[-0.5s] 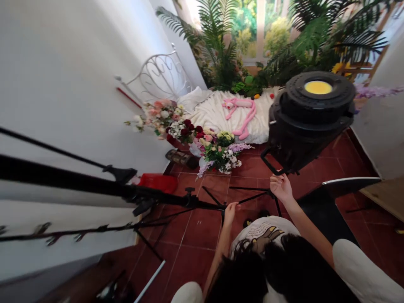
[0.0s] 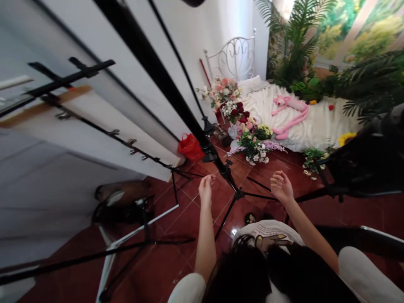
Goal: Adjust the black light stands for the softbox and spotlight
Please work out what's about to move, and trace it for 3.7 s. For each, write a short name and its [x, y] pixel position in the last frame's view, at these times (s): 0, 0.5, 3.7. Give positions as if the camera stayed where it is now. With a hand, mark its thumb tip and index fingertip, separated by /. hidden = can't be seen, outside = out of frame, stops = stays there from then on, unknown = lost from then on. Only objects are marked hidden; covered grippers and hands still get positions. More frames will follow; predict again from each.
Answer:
black softbox light stand: [199, 135] [211, 136] [215, 136]
left hand: [210, 177]/[212, 177] [221, 164]/[225, 163] [221, 163]/[225, 165]
right hand: [279, 172]/[282, 174] [252, 164]/[254, 165] unknown

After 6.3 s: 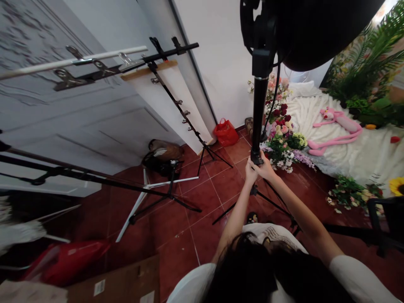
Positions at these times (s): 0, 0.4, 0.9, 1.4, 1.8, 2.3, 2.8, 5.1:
black softbox light stand: [256, 139] [256, 139] [255, 138] [255, 138] [255, 137] [256, 138] [255, 139] [242, 139]
right hand: [248, 162]/[251, 153] [261, 161]/[257, 155] [259, 155]/[257, 159] [258, 153]/[263, 161] [256, 153]/[257, 158] [264, 157]/[258, 159] [263, 155]/[256, 159] [385, 271]/[367, 266]

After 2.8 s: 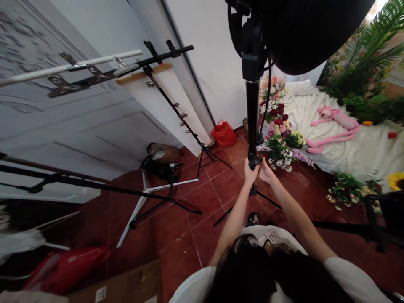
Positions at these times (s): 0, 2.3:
black softbox light stand: [252, 139] [240, 140]
right hand: [261, 155]/[254, 159] [385, 267]/[368, 262]

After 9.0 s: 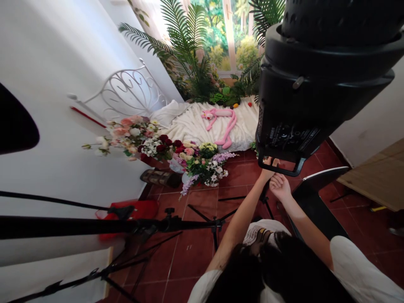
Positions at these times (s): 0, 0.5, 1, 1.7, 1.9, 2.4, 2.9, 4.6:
black spotlight on tripod stand: [316, 97] [315, 96] [314, 95] [317, 93] [315, 94] [311, 94] [307, 94] [273, 160]
black softbox light stand: [126, 226] [126, 226] [126, 226] [126, 226] [126, 226] [126, 226] [126, 226] [113, 217]
left hand: [280, 158]/[276, 162] [281, 156]/[277, 162] [282, 156]/[277, 161] [281, 157]/[277, 162] [281, 157]/[276, 162] [281, 156]/[278, 159] [280, 155]/[278, 157] [166, 220]/[161, 217]
right hand: [278, 170]/[283, 180] [280, 171]/[280, 181] [276, 174]/[283, 180] [272, 171]/[279, 179] [274, 170]/[282, 181] [274, 170]/[279, 180] [274, 170]/[279, 179] [164, 211]/[177, 212]

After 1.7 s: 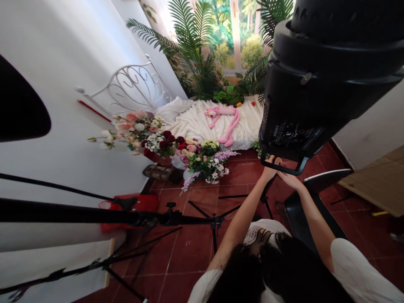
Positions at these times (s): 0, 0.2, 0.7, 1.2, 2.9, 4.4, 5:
black spotlight on tripod stand: [322, 93] [320, 93] [316, 94] [312, 94] [276, 159] stops
black softbox light stand: [126, 217] [126, 217] [126, 217] [126, 217] [114, 209] [119, 206] [119, 208]
left hand: [283, 156]/[279, 161] [282, 157]/[278, 162] [283, 155]/[280, 159] [282, 154]/[280, 156] [167, 214]/[162, 211] unknown
right hand: [273, 170]/[280, 179] [276, 169]/[282, 181] [275, 169]/[280, 179] [275, 169]/[280, 178] [165, 205]/[178, 207] [173, 208]/[168, 207] [162, 211]/[166, 205]

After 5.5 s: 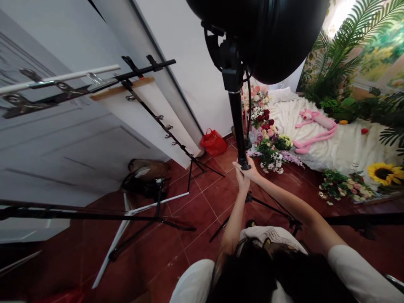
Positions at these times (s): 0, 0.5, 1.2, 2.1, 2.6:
black softbox light stand: [241, 143] [243, 138] [241, 135] stops

